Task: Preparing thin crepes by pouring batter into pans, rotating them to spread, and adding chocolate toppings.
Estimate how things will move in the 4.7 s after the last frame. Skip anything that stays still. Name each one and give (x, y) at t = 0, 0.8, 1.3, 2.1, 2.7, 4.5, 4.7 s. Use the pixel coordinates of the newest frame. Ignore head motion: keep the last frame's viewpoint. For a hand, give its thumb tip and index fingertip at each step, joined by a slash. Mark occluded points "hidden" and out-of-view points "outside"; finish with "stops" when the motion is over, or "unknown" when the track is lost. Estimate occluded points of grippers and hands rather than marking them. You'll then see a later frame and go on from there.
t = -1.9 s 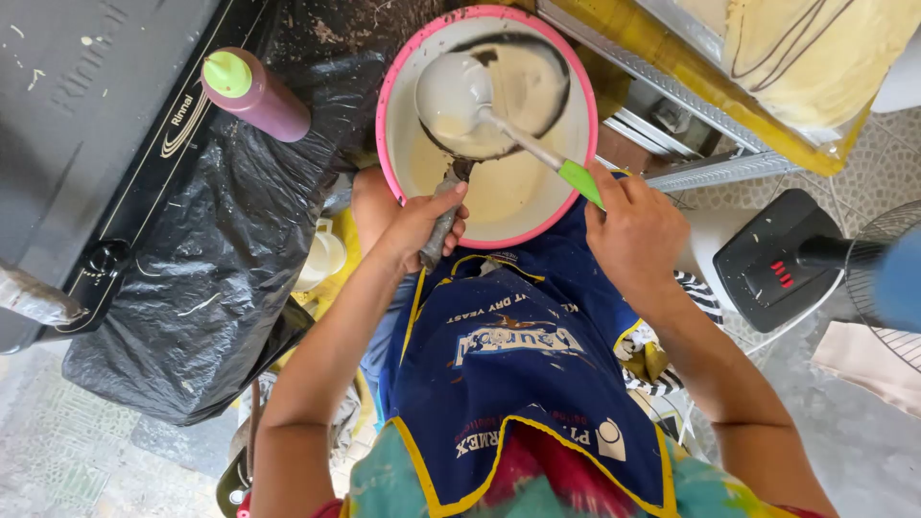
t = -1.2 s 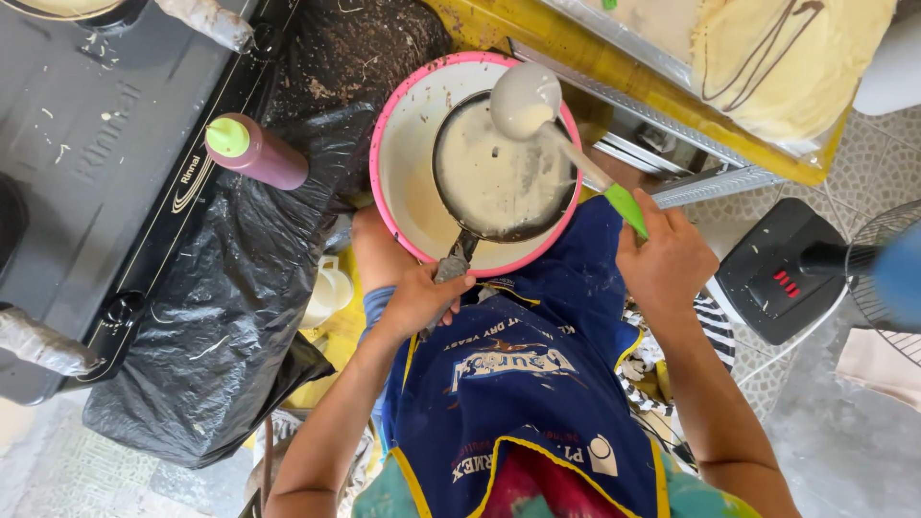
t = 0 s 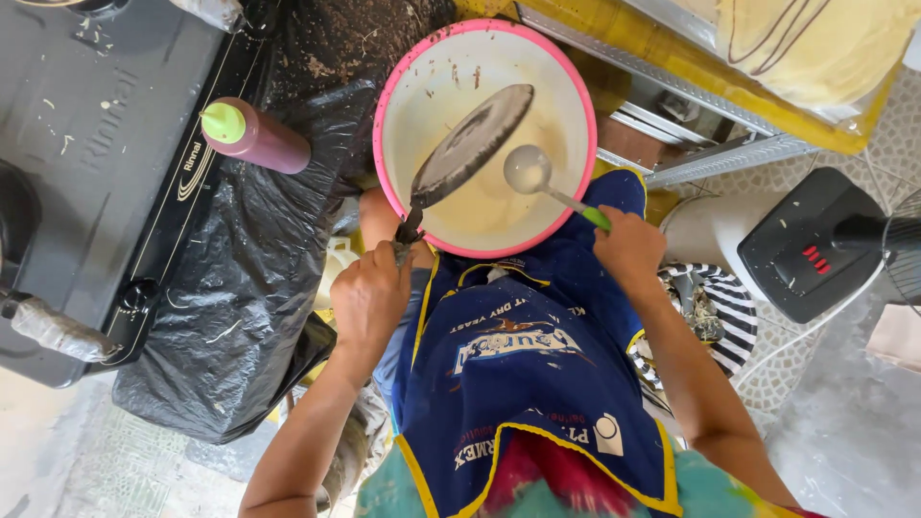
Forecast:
small black frying pan with wrapped handle: (471, 147) (487, 158) (442, 147) outside outside stops
small black frying pan with wrapped handle: (206, 10) (206, 10) (206, 10) outside outside outside (85, 15)
ladle with green handle: (561, 197) (538, 224) (517, 208) stops
left hand: (415, 250)/(385, 260) (412, 245)/(403, 237) (418, 241)/(405, 251) outside (313, 129)/(393, 119) unknown
right hand: (599, 231)/(601, 211) (568, 237)/(578, 211) (234, 37)/outside outside (872, 42)/outside (338, 152)/(293, 146) (326, 157)/(292, 163)

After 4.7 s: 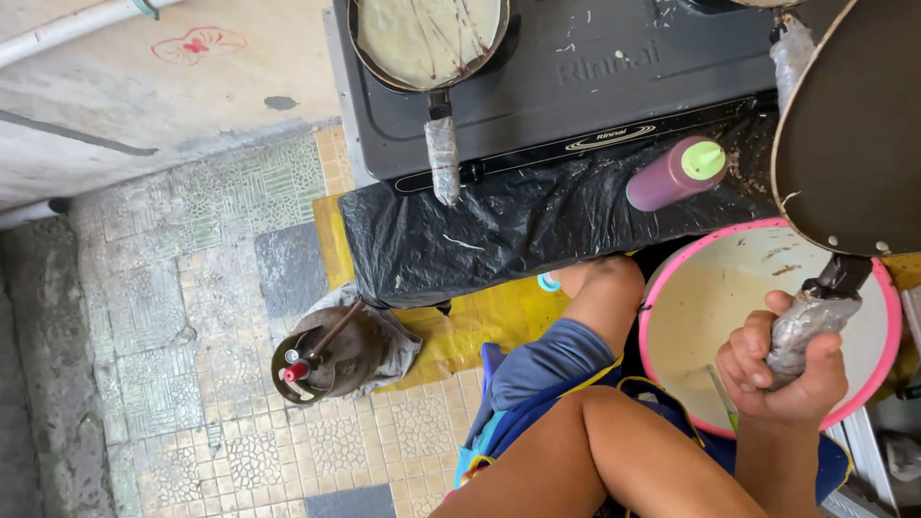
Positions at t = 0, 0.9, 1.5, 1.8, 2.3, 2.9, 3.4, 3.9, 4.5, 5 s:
small black frying pan with wrapped handle: (863, 127) (517, 157) (727, 286) (755, 299) (632, 212) (635, 207) (721, 299) (736, 295) (767, 275) (774, 237)
ladle with green handle: (722, 399) (722, 399) (722, 399) (722, 399) (722, 399) (722, 387) (721, 379) (800, 411) (860, 382) (893, 364)
chocolate squeeze bottle with green cap: (673, 174) (673, 174) (841, 328) (862, 390) (829, 274) (648, 132) stops
left hand: outside (517, 355)/(515, 323) (626, 367)/(607, 366) (649, 376)/(630, 375) (557, 335)/(554, 339) (547, 337)/(545, 327) (611, 345)/(594, 335) (628, 307)/(613, 291) (678, 309)/(655, 317) (671, 333)/(666, 338)
right hand: (833, 342)/(777, 298) (630, 197)/(746, 162) (792, 346)/(849, 315) (828, 386)/(882, 361) (797, 276)/(876, 233) (663, 305)/(694, 288) (737, 405)/(739, 399) (869, 496)/(873, 491) (899, 493)/outside outside

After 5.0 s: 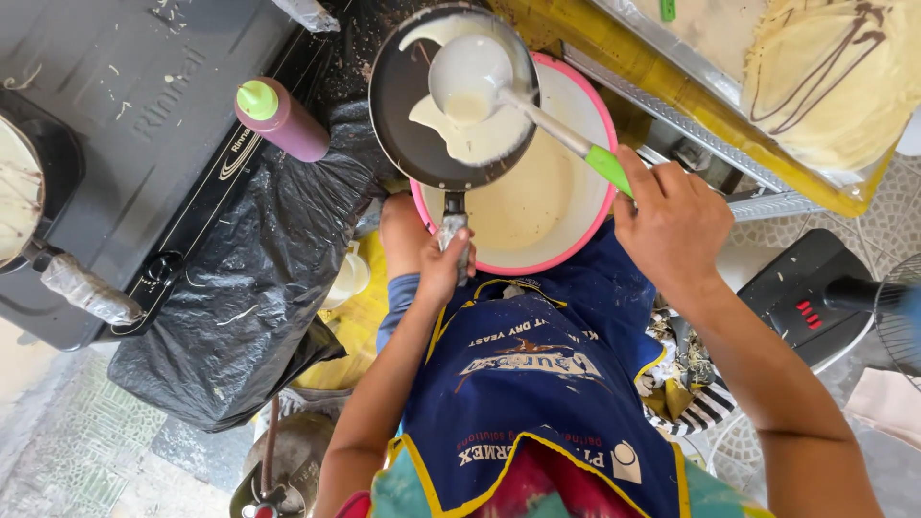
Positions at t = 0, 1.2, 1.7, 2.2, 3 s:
small black frying pan with wrapped handle: (453, 98) (580, 154) (550, 148) (561, 175) (471, 168)
ladle with green handle: (550, 127) (618, 151) (611, 164) (570, 247) hidden
left hand: (463, 230)/(469, 234) (512, 259)/(503, 272) (488, 251)/(478, 266) (456, 252)/(441, 254) (467, 278)/(464, 279)
right hand: (636, 185)/(617, 148) (664, 226)/(678, 195) (643, 229)/(661, 204) (597, 270)/(595, 256) (420, 298)/(392, 271)

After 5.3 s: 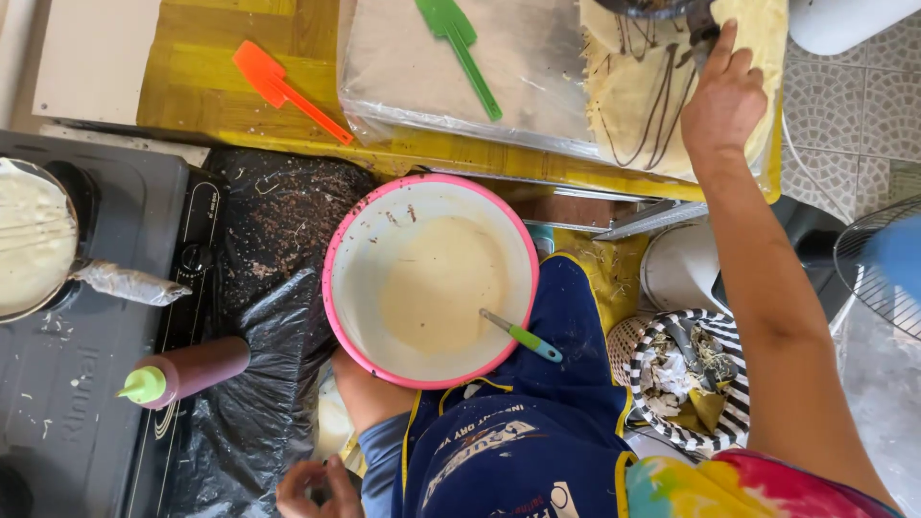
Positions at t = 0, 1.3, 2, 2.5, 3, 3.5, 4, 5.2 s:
small black frying pan with wrapped handle: (655, 7) (258, 369) (443, 287) (277, 352) (198, 420) (381, 305) (387, 267) (363, 241)
ladle with green handle: (517, 332) (517, 332) (517, 332) (517, 332) (500, 315) (483, 298) (492, 292) (392, 360)
chocolate squeeze bottle with green cap: (191, 370) (266, 317) (518, 315) (340, 290) (265, 315) (209, 334) stops
left hand: (333, 459)/(311, 470) (329, 491)/(338, 510) (438, 423)/(439, 437) (338, 508)/(344, 513) outside (375, 439)/(368, 453) (368, 382)/(345, 400) (407, 374)/(418, 381)
right hand: (720, 87)/(740, 20) (244, 343)/(235, 274) (484, 340)/(508, 282) (325, 303)/(307, 248) (290, 341)/(266, 313) (529, 288)/(534, 288) (586, 288)/(578, 264) (528, 359)/(491, 340)

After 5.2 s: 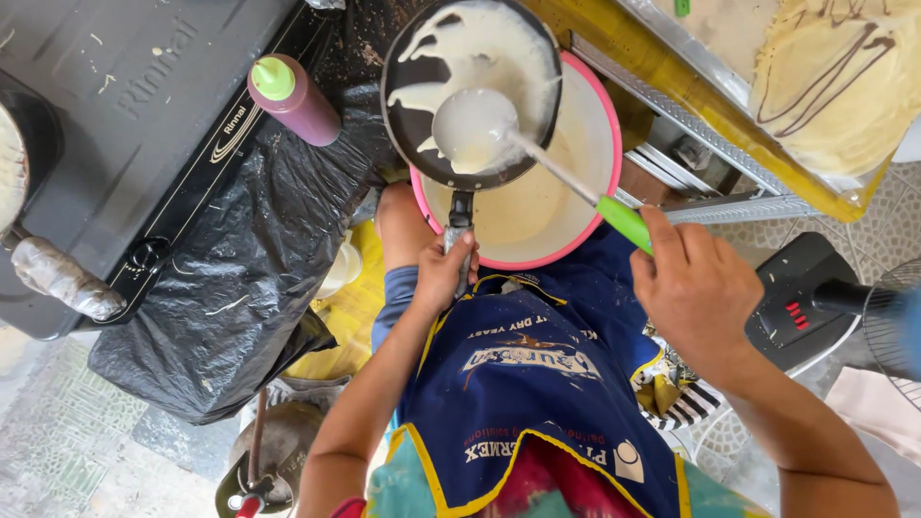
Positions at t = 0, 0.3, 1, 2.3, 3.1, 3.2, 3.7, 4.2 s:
small black frying pan with wrapped handle: (471, 92) (516, 160) (555, 148) (531, 163) (462, 136) (440, 90) outside outside
ladle with green handle: (557, 171) (578, 156) (610, 159) (555, 236) (567, 238) stops
left hand: (469, 234)/(471, 247) (469, 216)/(461, 240) (493, 262)/(480, 272) (446, 246)/(426, 229) (445, 244)/(445, 250) (429, 206)/(431, 222) outside (293, 24)/outside
right hand: (661, 239)/(644, 204) (647, 231)/(651, 197) (675, 238)/(682, 204) (586, 264)/(578, 248) outside outside outside (841, 142)/(840, 136)

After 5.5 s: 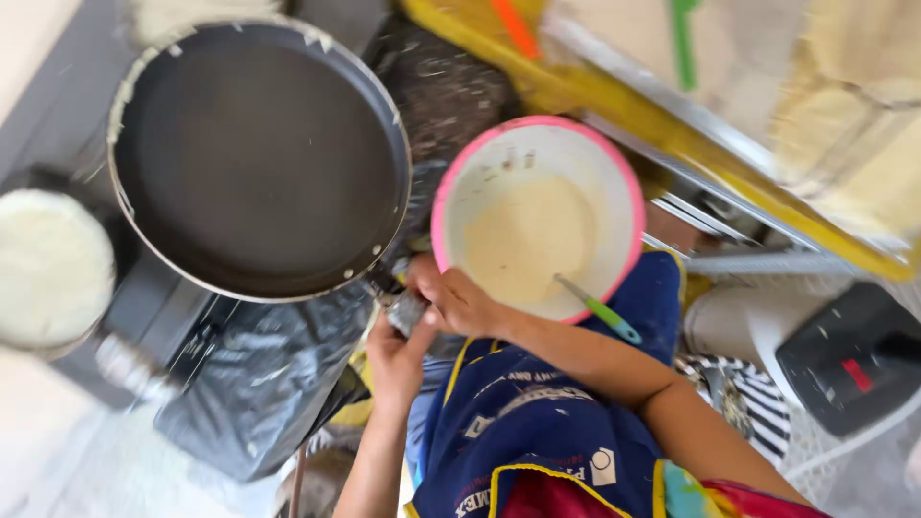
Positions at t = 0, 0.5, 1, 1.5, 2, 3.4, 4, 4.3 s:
small black frying pan with wrapped handle: (259, 158) (217, 298) (511, 249) (543, 249) (335, 244) (493, 231) (490, 203) (477, 204)
ladle with green handle: (594, 307) (594, 307) (594, 307) (594, 307) (594, 307) (624, 269) (576, 247) (570, 218)
chocolate squeeze bottle with green cap: hidden (321, 197) (585, 268) (657, 324) (456, 190) (336, 199) stops
left hand: (432, 321)/(416, 298) (318, 408)/(330, 409) (483, 351)/(481, 371) (505, 354)/(499, 373) (378, 390)/(380, 399) (436, 317)/(409, 321) (452, 280)/(453, 300) (441, 297)/(459, 318)
right hand: (422, 320)/(401, 274) (319, 216)/(319, 165) (565, 292)/(573, 238) (605, 329)/(640, 273) (446, 195)/(452, 138) (686, 285)/(686, 267) (669, 292)/(646, 257) (660, 268)/(643, 233)

